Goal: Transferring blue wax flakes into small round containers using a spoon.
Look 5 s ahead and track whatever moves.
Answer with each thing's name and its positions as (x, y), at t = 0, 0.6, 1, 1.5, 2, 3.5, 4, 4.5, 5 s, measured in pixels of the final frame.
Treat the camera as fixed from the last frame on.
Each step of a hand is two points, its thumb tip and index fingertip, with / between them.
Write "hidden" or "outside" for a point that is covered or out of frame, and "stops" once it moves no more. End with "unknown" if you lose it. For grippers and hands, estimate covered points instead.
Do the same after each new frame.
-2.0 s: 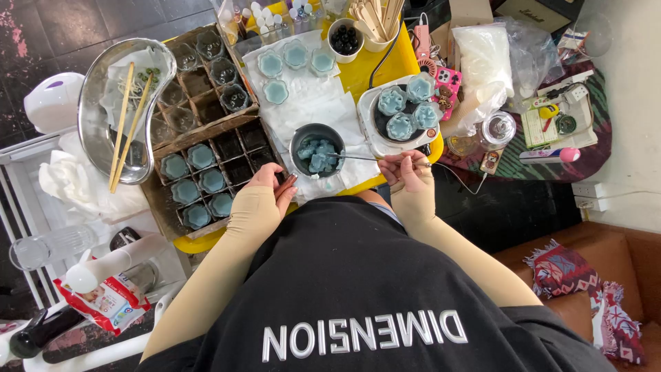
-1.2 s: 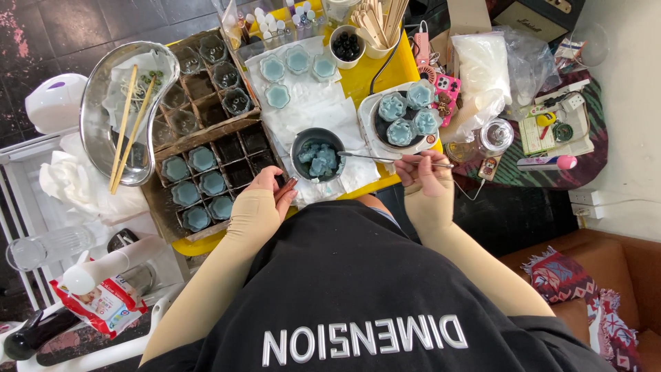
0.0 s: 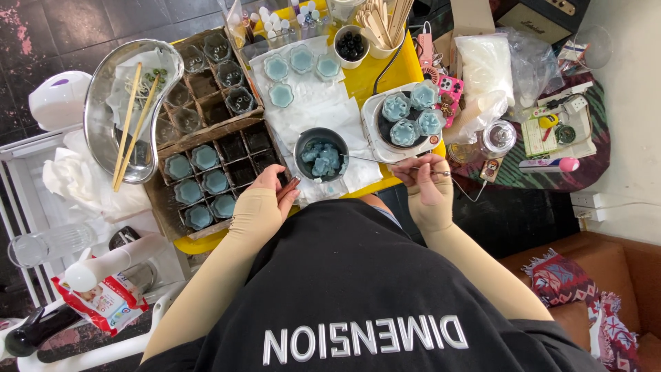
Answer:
long thin metal spoon: (398, 165) (499, 155) (495, 143) (446, 140) (440, 120) (413, 139) (416, 142) (410, 145) (408, 146)
left hand: (297, 192)/(282, 170) (292, 189)/(272, 160) (347, 179)/(337, 158) (397, 157)/(377, 135) (402, 155)/(382, 134) (389, 160)/(373, 140) stops
right hand: (426, 164)/(422, 162) (549, 162)/(537, 155) (534, 151)/(514, 138) (446, 160)/(440, 152) (440, 125)/(442, 127) (415, 140)/(418, 139) (417, 144)/(423, 144) (411, 153)/(412, 147) (407, 156)/(412, 147)

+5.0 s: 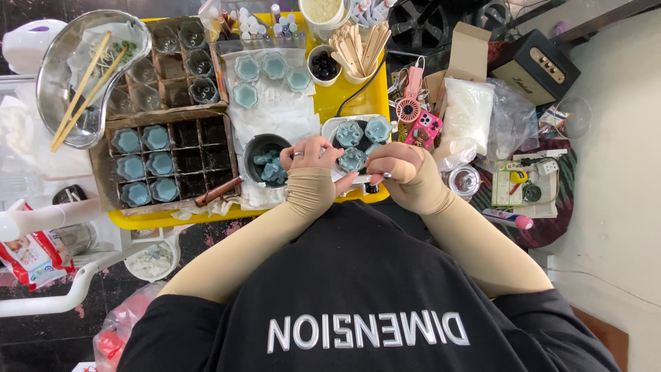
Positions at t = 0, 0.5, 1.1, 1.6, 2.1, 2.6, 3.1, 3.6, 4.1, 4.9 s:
long thin metal spoon: (371, 168) (370, 170) (360, 169) (354, 160) (360, 163) (360, 162) (364, 161) (364, 160) (369, 158) (371, 155)
right hand: (368, 177)/(373, 170) (376, 176)/(371, 173) (364, 180)/(357, 169) (363, 168)/(357, 162) (367, 172)/(361, 166) (366, 171)/(362, 167) (366, 165)/(368, 163) (365, 167)/(368, 167) (370, 161)/(372, 160) (371, 155)/(371, 156)

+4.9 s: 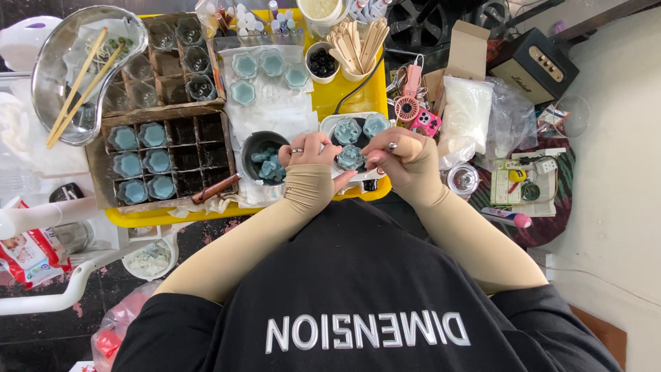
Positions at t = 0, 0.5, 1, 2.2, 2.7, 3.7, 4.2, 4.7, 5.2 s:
long thin metal spoon: (370, 153) (365, 153) (373, 160) (364, 157) (366, 157) (365, 152) (366, 166) (361, 170) (369, 167)
right hand: (370, 153)/(370, 154) (365, 152)/(363, 156) (372, 163)/(377, 161) (360, 160)/(364, 161) (363, 160)/(367, 159) (376, 154)/(365, 148) (369, 171)/(368, 166) (368, 176)/(361, 172) (372, 169)/(375, 167)

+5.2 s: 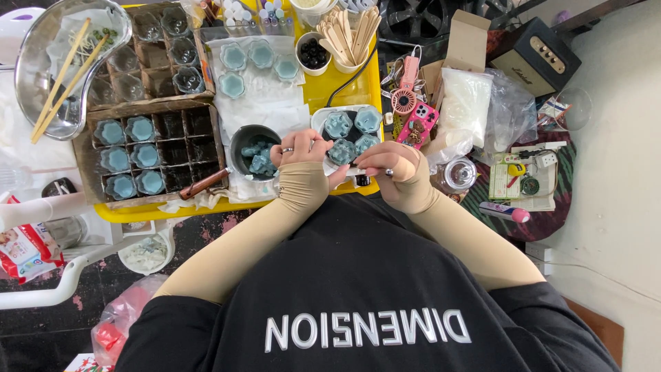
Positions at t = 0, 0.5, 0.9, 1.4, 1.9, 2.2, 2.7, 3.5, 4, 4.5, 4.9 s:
long thin metal spoon: (362, 164) (360, 166) (368, 158) (368, 154) (384, 149) (380, 150) (378, 151) (379, 148) (332, 157) (285, 164) (268, 177)
small faceted glass cup: (341, 152) (341, 152) (341, 152) (341, 152) (341, 152) (341, 152) (341, 152) (341, 155) (284, 170) (257, 169) (244, 165)
left hand: (344, 171)/(330, 146) (345, 171)/(331, 146) (348, 167)/(333, 143) (354, 164)/(338, 141) (359, 164)/(340, 141) (359, 164)/(340, 141) (356, 165)/(339, 140) (353, 169)/(331, 148) (296, 182)/(271, 161) (264, 185)/(241, 161) (251, 178)/(228, 155)
right hand: (366, 166)/(368, 164) (363, 170)/(363, 166) (372, 163)/(373, 160) (372, 161)/(372, 155) (385, 155)/(388, 150) (383, 154)/(384, 150) (384, 151)/(381, 152) (394, 142)/(389, 150) (362, 154)/(357, 160) (302, 164)/(298, 170) (282, 180)/(276, 187)

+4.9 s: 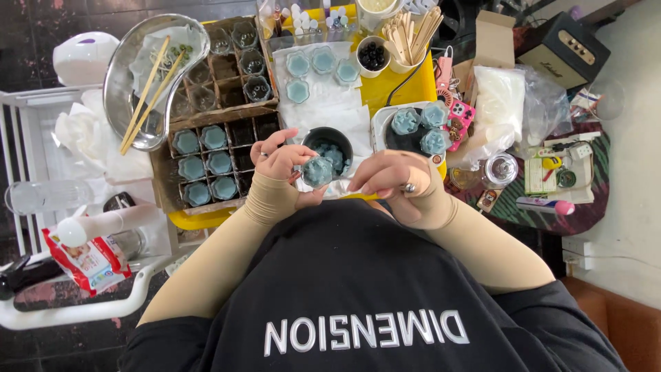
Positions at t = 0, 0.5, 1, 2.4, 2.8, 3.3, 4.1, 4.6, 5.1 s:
long thin metal spoon: (360, 182) (354, 191) (349, 196) (379, 151) (379, 159) (374, 152) (372, 149) (385, 157) (380, 152)
small faceted glass cup: (317, 172) (319, 178) (321, 187) (334, 161) (328, 156) hidden hidden (323, 159) (321, 155)
left hand: (322, 184)/(305, 162) (322, 196)/(308, 167) (328, 201)/(314, 174) (328, 183)/(325, 146) (315, 178)/(313, 145) (307, 170)/(310, 131) (317, 170)/(312, 138) (299, 170)/(312, 141) (306, 168)/(320, 130)
right hand: (372, 183)/(371, 191) (371, 198)/(365, 203) (359, 211)/(360, 214) (416, 140)/(402, 144) (408, 156)/(398, 158) (401, 151)/(389, 153) (401, 145)/(390, 147) (417, 158)/(407, 155) (408, 155)/(400, 155)

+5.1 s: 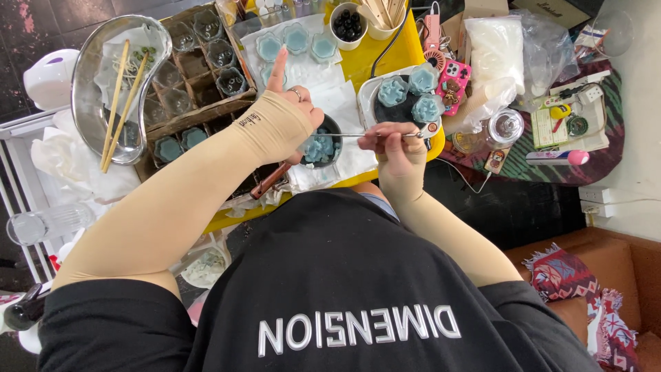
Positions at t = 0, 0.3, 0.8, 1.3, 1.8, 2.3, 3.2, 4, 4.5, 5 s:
long thin metal spoon: (364, 134) (365, 134) (368, 133) (349, 156) (361, 153) (362, 152) (359, 151) (356, 155) (370, 150) (381, 146)
small faceted glass cup: (306, 145) (305, 144) (305, 142) hidden hidden hidden hidden hidden (296, 134) (285, 147)
left hand: (291, 161)/(300, 120) (293, 165)/(299, 126) (294, 161)/(295, 119) (292, 164)/(289, 123) (286, 164)/(290, 125) (302, 131)/(305, 124) (298, 132)/(306, 122) (288, 155)/(297, 115) (298, 157)/(292, 122) (280, 156)/(289, 135)
right hand: (394, 133)/(385, 135) (401, 132)/(391, 135) (408, 128)/(398, 130) (369, 163)/(365, 168) (381, 158)/(376, 160) (379, 155)/(373, 157) (374, 156)/(368, 158) (376, 157)/(367, 160) (398, 153)/(389, 153) (415, 146)/(406, 146)

